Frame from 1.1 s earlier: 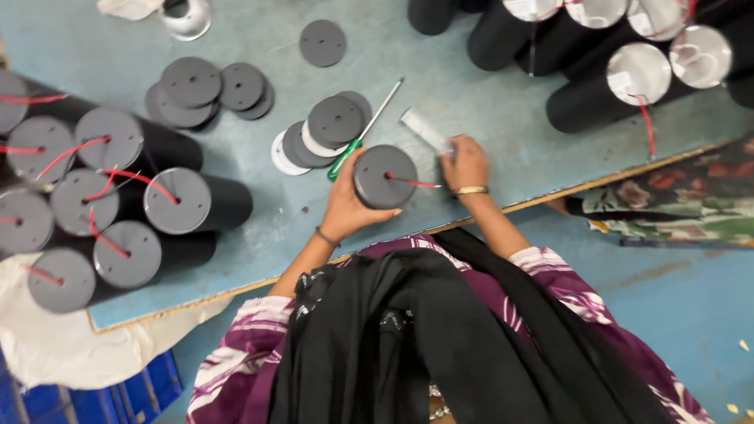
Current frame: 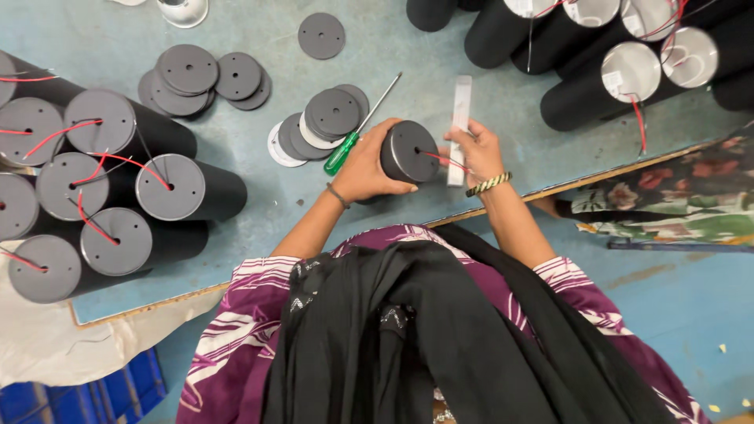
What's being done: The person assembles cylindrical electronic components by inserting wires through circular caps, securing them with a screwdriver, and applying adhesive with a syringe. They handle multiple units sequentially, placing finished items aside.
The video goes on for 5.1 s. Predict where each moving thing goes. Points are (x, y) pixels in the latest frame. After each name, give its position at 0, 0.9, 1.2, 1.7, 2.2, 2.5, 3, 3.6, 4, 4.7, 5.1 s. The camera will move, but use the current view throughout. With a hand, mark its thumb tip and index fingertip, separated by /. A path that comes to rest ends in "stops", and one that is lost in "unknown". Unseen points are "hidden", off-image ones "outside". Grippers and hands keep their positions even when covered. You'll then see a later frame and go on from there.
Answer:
black cylinder with grey cap and red wire: (395, 161) (402, 156) (403, 156) (402, 161) (397, 165) (396, 167) (395, 166) (399, 178) stops
flat silvery bar tool: (459, 131) (431, 137) (436, 140) (437, 143) (439, 162) (436, 168) (411, 150) (430, 183) (439, 182) (429, 158) (446, 167)
left hand: (411, 191)/(399, 120) (420, 183)/(407, 112) (422, 185)/(410, 114) (419, 191)/(408, 119) (427, 197)/(415, 129) (421, 202)/(414, 132) (418, 202)/(402, 135) (417, 218)/(420, 148) (424, 209)/(419, 144) (420, 210)/(414, 143) (434, 210)/(418, 142)
right hand: (451, 132)/(450, 118) (435, 151)/(430, 124) (436, 155)/(435, 126) (437, 161)/(436, 131) (436, 144)/(444, 108) (433, 147)/(440, 137) (417, 167)/(427, 143) (432, 200)/(433, 179) (438, 159)/(455, 135) (429, 177)/(439, 137) (439, 161)/(467, 117)

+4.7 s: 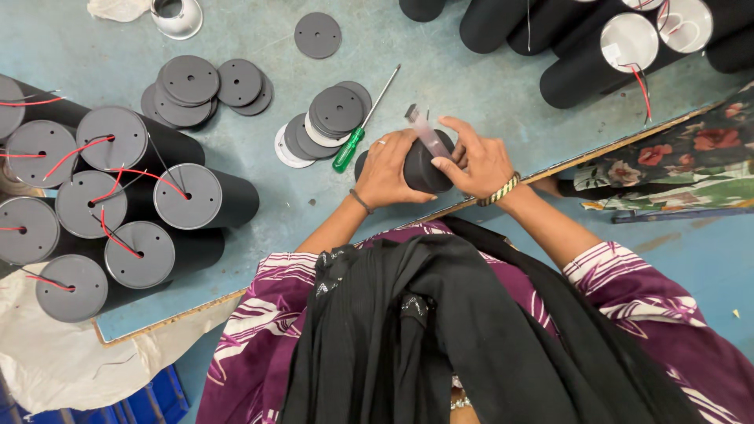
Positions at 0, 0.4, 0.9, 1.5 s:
black cylinder with grey cap and red wire: (410, 164) (406, 167) (412, 159) (320, 179)
flat silvery bar tool: (436, 145) (453, 153) (455, 145) (469, 103)
left hand: (431, 198)/(419, 131) (445, 196)/(424, 130) (441, 185)/(425, 122) (350, 197)/(286, 160)
right hand: (438, 164)/(444, 123) (446, 148)/(469, 102) (448, 137)/(457, 96) (461, 99)/(460, 70)

